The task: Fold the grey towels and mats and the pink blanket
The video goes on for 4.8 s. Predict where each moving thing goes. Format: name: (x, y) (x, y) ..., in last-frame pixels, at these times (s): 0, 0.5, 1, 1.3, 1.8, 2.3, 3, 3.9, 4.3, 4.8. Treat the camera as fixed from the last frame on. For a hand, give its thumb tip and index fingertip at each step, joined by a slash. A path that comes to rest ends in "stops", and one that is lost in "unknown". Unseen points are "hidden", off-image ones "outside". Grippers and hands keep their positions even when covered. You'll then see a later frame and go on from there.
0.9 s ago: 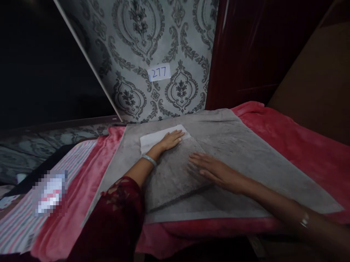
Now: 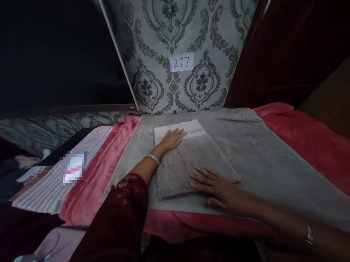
left hand: (182, 138)/(187, 134) (170, 141)/(174, 134) (170, 141)/(174, 135) (159, 135)/(164, 131) (162, 139)/(168, 136) (158, 136)/(162, 132) (179, 150)/(182, 141) (179, 149)/(177, 139) (152, 155)/(154, 151) (157, 160)/(157, 157)
right hand: (204, 204)/(189, 187) (173, 160)/(169, 148) (183, 214)/(167, 192) (170, 183)/(161, 167) (159, 208)/(149, 189) (185, 165)/(178, 151) (202, 207)/(189, 182) (203, 149)/(202, 137) (219, 140)/(216, 135) (218, 142)/(215, 139)

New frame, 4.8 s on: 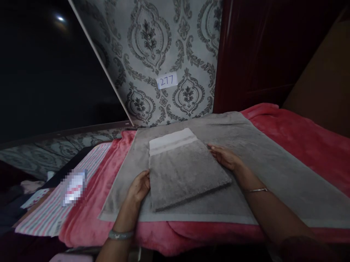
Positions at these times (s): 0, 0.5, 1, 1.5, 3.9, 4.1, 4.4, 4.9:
folded grey towel with white band: (182, 167) (182, 168) (182, 168) (188, 167) outside hidden hidden hidden
left hand: (152, 172)/(152, 169) (155, 166)/(157, 163) (157, 157)/(160, 155) unknown
right hand: (209, 148)/(206, 146) (208, 149)/(204, 145) (197, 145)/(198, 145) (207, 147)/(204, 144) unknown

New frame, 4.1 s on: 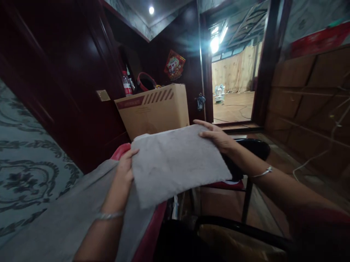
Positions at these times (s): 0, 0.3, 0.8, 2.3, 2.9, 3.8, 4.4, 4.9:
folded grey towel with white band: (178, 162) (220, 143) (223, 149) (225, 147) (223, 147) (212, 157) hidden hidden
right hand: (199, 135)/(193, 121) (240, 127)/(237, 117) (246, 135)/(246, 124) (243, 150)/(237, 130) (251, 150)/(245, 132) (208, 162)/(201, 149) (94, 258)/(84, 248) outside/(94, 249)

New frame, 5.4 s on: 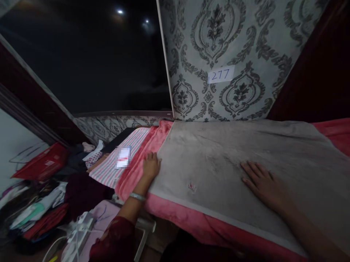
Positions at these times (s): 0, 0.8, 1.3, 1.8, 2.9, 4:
large grey towel: (241, 167) (242, 167) (235, 161) (231, 158) (222, 161) (230, 150)
left hand: (160, 160)/(157, 154) (150, 168)/(148, 171) unknown
right hand: (243, 178)/(241, 165) (242, 178)/(240, 165) (220, 155)/(217, 148) (218, 158)/(215, 150) (311, 148)/(315, 143) (319, 115)/(318, 113)

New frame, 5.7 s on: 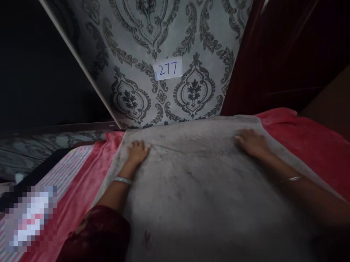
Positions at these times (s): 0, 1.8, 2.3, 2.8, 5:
pink fleece blanket: (309, 149) (309, 149) outside outside outside
left hand: (152, 146)/(147, 142) outside/(127, 261) outside (62, 235)/(54, 236) (88, 177)/(86, 181)
right hand: (225, 141)/(224, 135) (283, 240)/(270, 208) unknown

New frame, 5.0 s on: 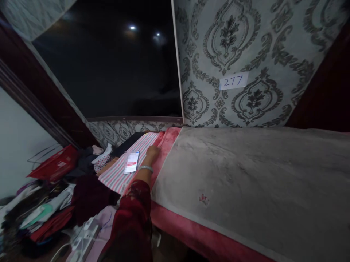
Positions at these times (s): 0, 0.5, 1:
pink fleece blanket: (202, 239) (183, 227) (233, 250)
left hand: (160, 148)/(156, 150) (159, 141)/(159, 143) (188, 150)/(187, 143)

